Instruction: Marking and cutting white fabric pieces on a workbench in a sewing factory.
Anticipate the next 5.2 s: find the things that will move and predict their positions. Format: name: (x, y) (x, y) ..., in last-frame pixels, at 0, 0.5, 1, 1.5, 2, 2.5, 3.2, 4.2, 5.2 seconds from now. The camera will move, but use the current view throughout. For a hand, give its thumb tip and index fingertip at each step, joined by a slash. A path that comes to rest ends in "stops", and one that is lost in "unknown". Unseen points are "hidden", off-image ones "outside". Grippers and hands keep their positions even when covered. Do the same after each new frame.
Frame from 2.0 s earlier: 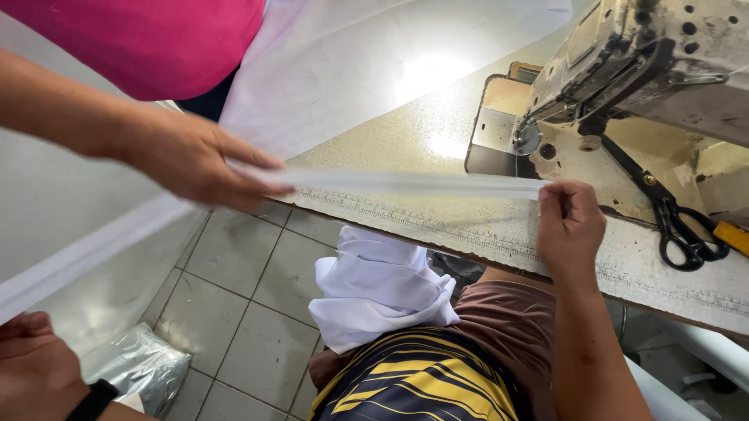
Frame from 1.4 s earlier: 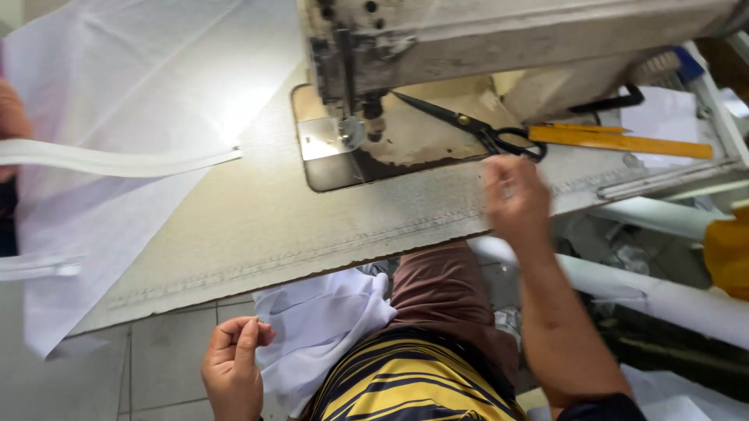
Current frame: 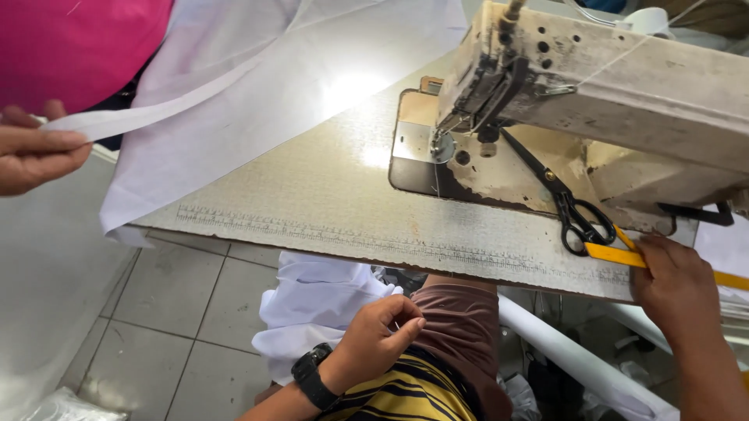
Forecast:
yellow ruler: (679, 268) (491, 203) (192, 101) (238, 99) (307, 55) (393, 50) (389, 52) (382, 46) (425, 39)
yellow pencil with eraser: (626, 240) (444, 281) (515, 160) (430, 0) outside outside (425, 18) (424, 22) (438, 39)
left hand: (422, 321)/(419, 324) (468, 316)/(465, 291) (216, 95)/(215, 92) (241, 135)/(237, 129) (340, 45)/(359, 46) (420, 22)/(419, 36) (411, 5)/(412, 20) (334, 76)/(335, 86) unknown
right hand: (644, 264)/(642, 240) (467, 313)/(460, 290) (523, 181)/(535, 181) (445, 17)/(460, 13) (496, 16)/(501, 14) outside/(524, 5) (428, 34)/(419, 33) (419, 34)/(418, 37) (436, 55)/(433, 59)

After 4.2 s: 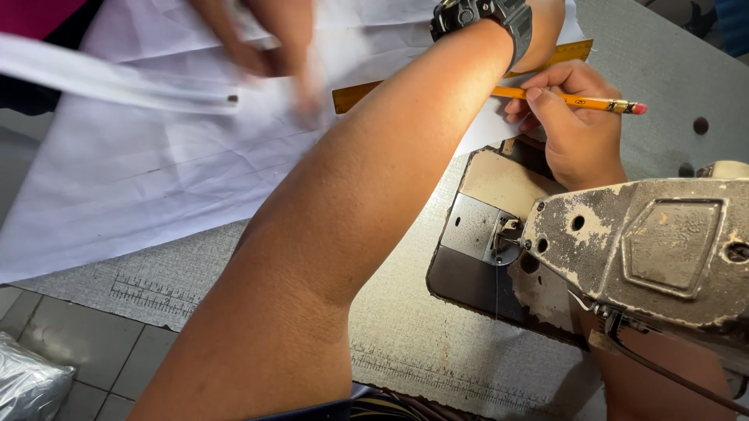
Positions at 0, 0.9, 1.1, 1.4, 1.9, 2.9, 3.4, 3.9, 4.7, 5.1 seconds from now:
yellow ruler: (462, 76) (531, 84) (547, 86) (571, 89) (498, 125) (396, 158) (483, 135) (479, 133) (480, 120) (478, 118)
yellow pencil with eraser: (564, 99) (575, 133) (591, 133) (675, 131) (674, 147) (607, 158) (578, 167) (586, 164) (579, 162) (615, 145)
right hand: (531, 87)/(529, 91) (543, 124)/(538, 130) (566, 125)/(557, 123) (704, 127)/(682, 125) (696, 145)/(666, 158) (587, 153)/(580, 145) (548, 150)/(540, 149) (557, 150)/(547, 157) (550, 144)/(540, 152) (611, 128)/(585, 154)

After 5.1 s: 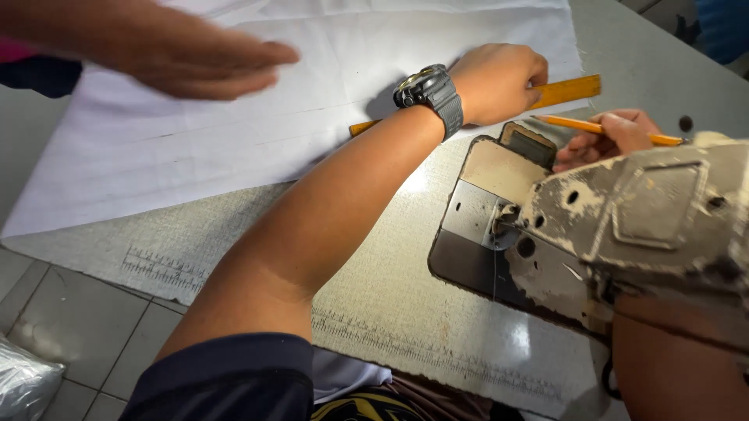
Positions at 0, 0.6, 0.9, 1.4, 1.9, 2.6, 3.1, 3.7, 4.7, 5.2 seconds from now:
yellow ruler: (480, 108) (328, 321) (293, 409) outside outside outside (692, 395) (665, 342) (667, 344) (669, 346)
yellow pencil with eraser: (609, 131) outside (707, 395) (700, 381) (705, 387) outside stops
left hand: (535, 90)/(538, 91) (366, 296)/(361, 293) (300, 415)/(305, 404) (351, 407)/(336, 391) (351, 407)/(337, 391) outside (303, 306)/(289, 264) (233, 275)/(229, 256) (214, 289)/(221, 282) (218, 283)/(223, 280)
right hand: (604, 117)/(580, 142) (722, 406)/(712, 410) (702, 400)/(703, 385) (697, 389)/(710, 373) (700, 394)/(702, 379) outside outside (678, 377)/(698, 375) (695, 385)/(701, 382) (699, 390)/(705, 385)

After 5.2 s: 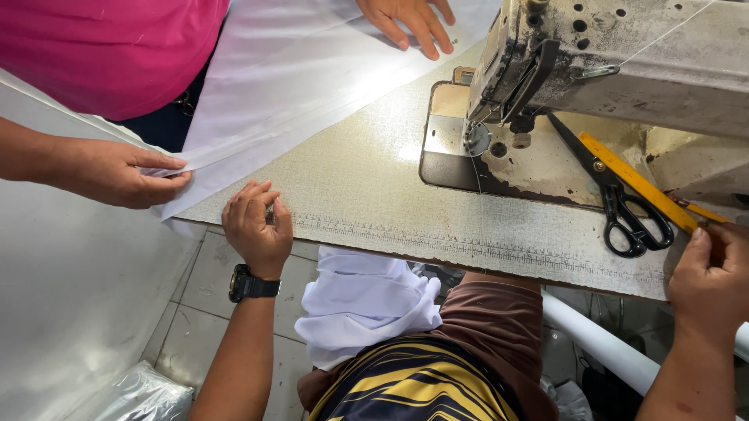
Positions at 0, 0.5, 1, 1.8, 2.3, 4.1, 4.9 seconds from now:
long white zipper: (269, 131) (269, 131) (388, 223) (491, 258) (484, 240) (469, 195) (465, 191)
yellow ruler: (661, 201) (673, 211) stops
white fabric panel: (293, 76) (292, 82) (330, 124) (343, 151) (355, 146) (365, 137) (369, 133)
left hand: (275, 200)/(278, 199) (283, 188)/(249, 156) (388, 286)/(366, 276) (447, 229)/(434, 184) (459, 217)/(448, 175) (464, 226)/(454, 159) (464, 212)/(460, 146)
right hand: (704, 230)/(709, 225) (634, 262)/(620, 258) (363, 265)/(347, 269) (493, 255)/(490, 228) (476, 190)/(482, 175) (539, 152)/(505, 136) (554, 138)/(526, 133)

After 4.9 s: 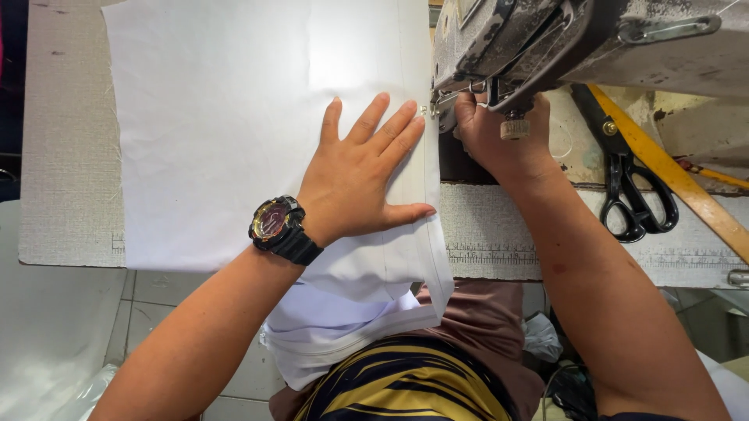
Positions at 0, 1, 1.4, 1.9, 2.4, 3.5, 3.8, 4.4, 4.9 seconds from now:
long white zipper: (437, 257) (436, 256) (435, 258) (407, 269) (416, 262) (405, 205) (408, 206) (426, 217) (426, 214)
left hand: (434, 211)/(421, 119) (432, 208)/(422, 114) (431, 206)/(423, 114) (408, 225)/(428, 208) (410, 232)/(438, 215) (411, 162)/(433, 149) (410, 178)/(432, 168) (423, 225)/(431, 218) (420, 223)/(431, 214)
right hand: (544, 92)/(507, 86) (489, 133)/(493, 135) (427, 310)/(436, 295) (435, 288)/(436, 270) (425, 256)/(430, 233) (423, 195)/(428, 173) (419, 236)/(431, 204) (423, 262)/(432, 234) (423, 257)/(431, 236)

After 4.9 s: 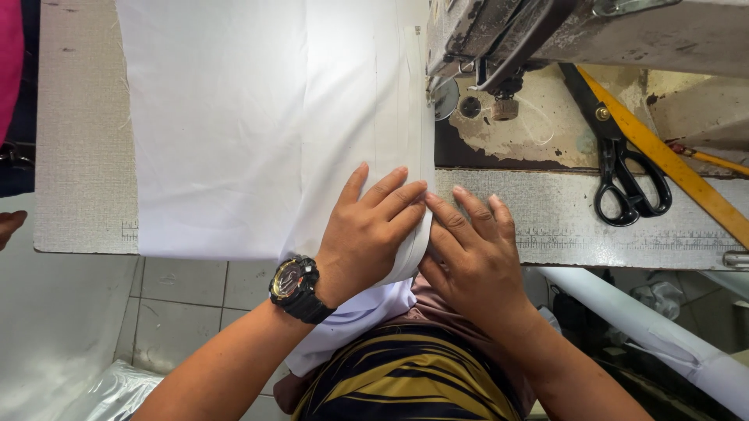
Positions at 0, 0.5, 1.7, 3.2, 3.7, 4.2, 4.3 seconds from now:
long white zipper: (421, 205) (415, 175) (420, 169) (420, 177) (418, 173) (416, 160) (415, 150)
left hand: (415, 214)/(426, 204) (408, 166)/(421, 156) (412, 209)/(421, 201) (410, 204)/(424, 189) (403, 220)/(420, 211) (410, 185)/(418, 179) (412, 171)/(417, 168)
right hand: (419, 247)/(426, 226) (414, 204)/(421, 183) (417, 237)/(422, 215) (411, 246)/(421, 216) (411, 249)/(416, 227) (411, 215)/(415, 193) (412, 202)/(416, 180)

